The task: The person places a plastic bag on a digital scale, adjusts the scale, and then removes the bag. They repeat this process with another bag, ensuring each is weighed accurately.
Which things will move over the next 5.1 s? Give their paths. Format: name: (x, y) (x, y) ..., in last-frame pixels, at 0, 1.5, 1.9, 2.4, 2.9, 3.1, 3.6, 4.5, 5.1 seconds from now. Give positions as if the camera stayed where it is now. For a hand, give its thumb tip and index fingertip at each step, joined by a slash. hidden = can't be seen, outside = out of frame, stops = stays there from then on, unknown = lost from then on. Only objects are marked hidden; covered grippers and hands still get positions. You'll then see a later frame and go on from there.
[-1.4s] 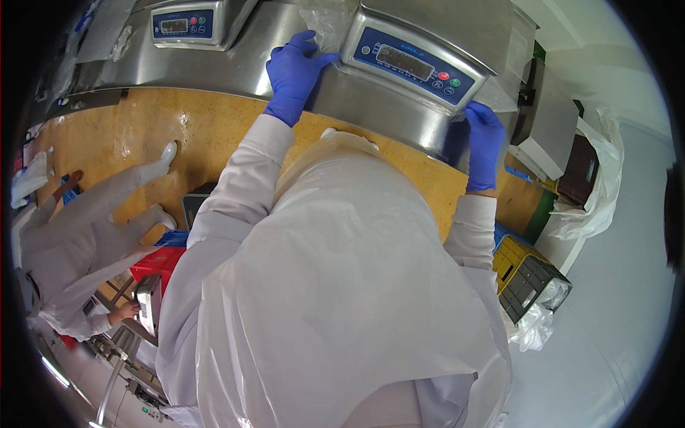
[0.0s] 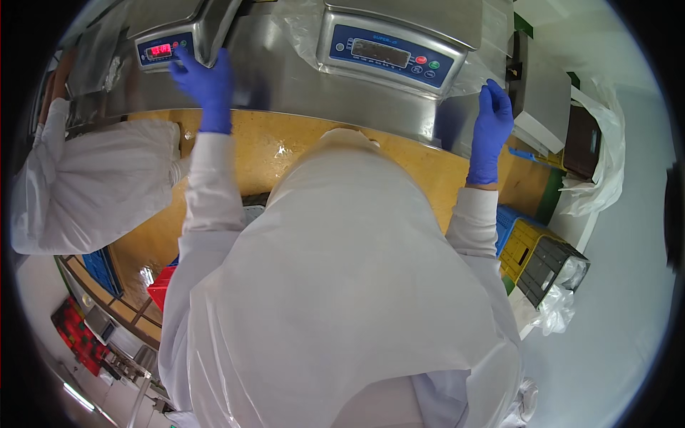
left hand: (228, 51)/(185, 44) (306, 57)/(295, 36) (295, 59)/(299, 44) (308, 79)/(314, 74) (299, 64)/(306, 60) (301, 65)/(306, 60) (308, 67)/(308, 59) (322, 79)/(307, 51) (299, 8)/outside
right hand: (483, 91)/(488, 82) (458, 98)/(459, 85) (447, 102)/(442, 88) (437, 101)/(440, 102) (446, 102)/(441, 100) (447, 102)/(442, 99) (449, 97)/(448, 95) (484, 44)/(482, 33) (472, 33)/(472, 43)

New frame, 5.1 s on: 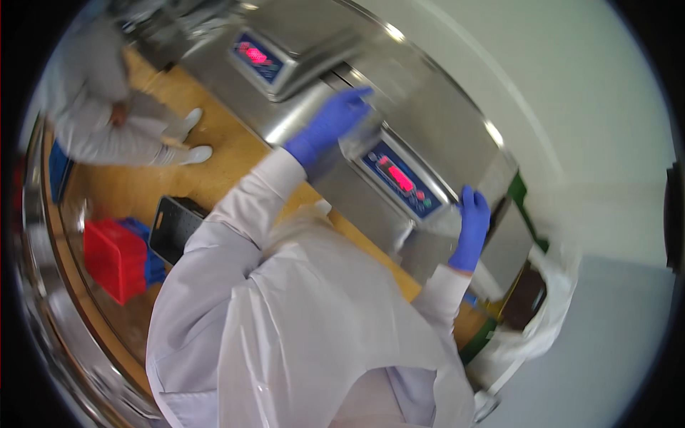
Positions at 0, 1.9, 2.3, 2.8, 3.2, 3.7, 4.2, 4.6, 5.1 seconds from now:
left hand: (365, 109)/(367, 92) (421, 94)/(418, 94) (404, 91)/(424, 91) (365, 105)/(380, 89) (394, 168)/(405, 167) (379, 245)/(386, 243) (363, 233)/(372, 228) (357, 224)/(367, 221) (354, 213)/(365, 213)
right hand: (468, 189)/(463, 196) (475, 159)/(476, 159) (473, 169)/(476, 156) (462, 200)/(465, 196) (411, 297)/(409, 292) (378, 262)/(383, 258) (393, 268)/(387, 264) (418, 237)/(413, 235) (466, 232)/(458, 226)

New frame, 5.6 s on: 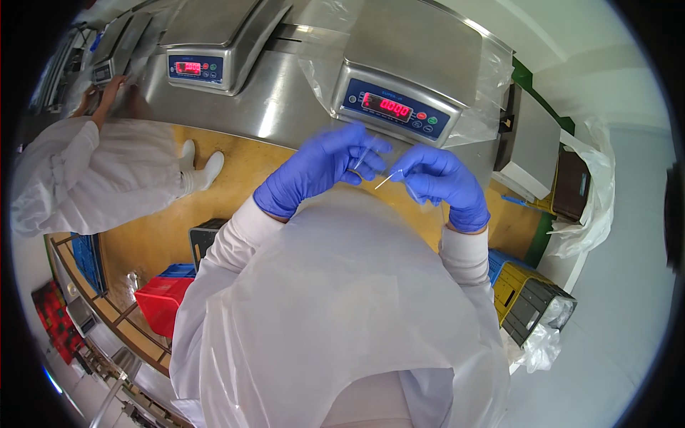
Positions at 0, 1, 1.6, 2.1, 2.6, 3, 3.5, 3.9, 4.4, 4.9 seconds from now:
strip of clear tape: (385, 177) (390, 142) (327, 107) (294, 100) (335, 80) (340, 87) (307, 83) (280, 94) (403, 44) outside
left hand: (360, 123)/(384, 149) (369, 164)/(383, 148) (277, 133)/(279, 116) (192, 115)/(185, 96) (193, 81)/(195, 63) (190, 59)/(192, 43) (161, 113)/(157, 96) (135, 146)/(129, 132) outside outside
right hand: (409, 183)/(396, 176) (400, 164)/(397, 135) (375, 140)/(371, 101) (385, 132)/(381, 116) (435, 116)/(431, 95) (458, 133)/(466, 106) (436, 106)/(438, 85) (430, 88)/(426, 77) (518, 92)/(531, 70) (520, 34)/(521, 31)

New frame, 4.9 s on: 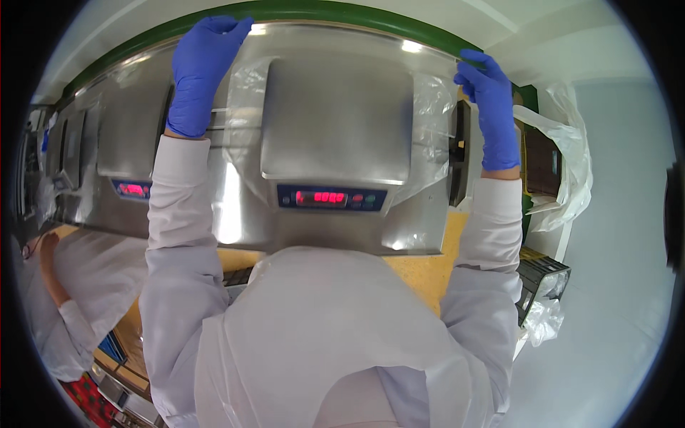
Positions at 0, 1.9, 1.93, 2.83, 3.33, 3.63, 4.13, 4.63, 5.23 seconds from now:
stainless steel digital scale: (337, 131) (337, 131) (337, 131) (337, 131) (337, 131) (337, 131) (337, 131) (337, 131) (337, 112)
clear plastic bag: (246, 123) (246, 123) (246, 123) (246, 123) (246, 123) (246, 123) (246, 123) (246, 123) (248, 107)
strip of clear tape: (359, 45) (346, 66) (345, 66) (344, 70) (342, 79) (340, 80) (338, 76) (337, 79) (345, 68)
left hand: (251, 21)/(232, 24) (282, 47)/(280, 59) (282, 47)/(280, 59) (281, 50)/(272, 70) (276, 70)/(266, 84) (274, 78)/(261, 90) (274, 68)/(268, 72) (269, 77)/(256, 50) (319, 60)/(333, 68)
right hand: (460, 64)/(462, 55) (423, 65)/(419, 67) (424, 66)/(420, 69) (421, 76)/(418, 77) (416, 89)/(414, 89) (413, 97)/(410, 96) (419, 94)/(416, 91) (409, 109)/(406, 105) (391, 66)/(372, 75)

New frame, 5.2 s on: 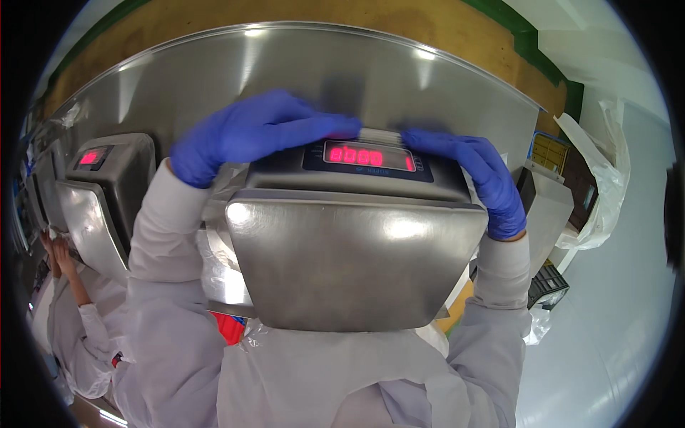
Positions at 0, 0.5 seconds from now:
clear plastic bag: (219, 235) (224, 207)
left hand: (326, 130)/(353, 127) (329, 110)/(357, 96)
right hand: (458, 149)/(420, 142) (468, 141)/(433, 134)

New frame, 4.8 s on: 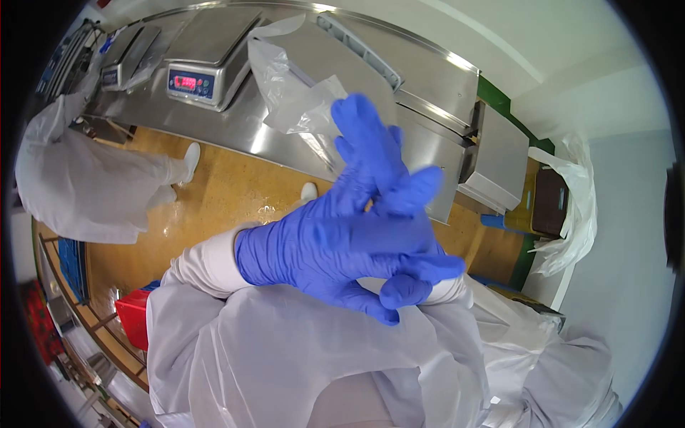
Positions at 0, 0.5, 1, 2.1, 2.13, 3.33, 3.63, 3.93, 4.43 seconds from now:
clear plastic bag: (294, 94) (294, 94) (331, 106) (282, 110) (283, 109) (315, 117) (316, 123) (325, 126) (335, 133)
left hand: (386, 310)/(449, 259) outside (289, 79)/(301, 40) (239, 20)/(246, 8) (241, 37)/(247, 20) (322, 55)/(336, 41) (327, 64)/(336, 47) (309, 90)/(302, 78) (328, 92)/(331, 84)
right hand: (372, 180)/(351, 92) (314, 184)/(324, 134) (385, 71)/(393, 57) (307, 64)/(310, 60) (309, 63)/(313, 59) (345, 90)/(347, 78) (347, 83)/(346, 71) (353, 88)/(356, 79) (350, 73)/(358, 60)

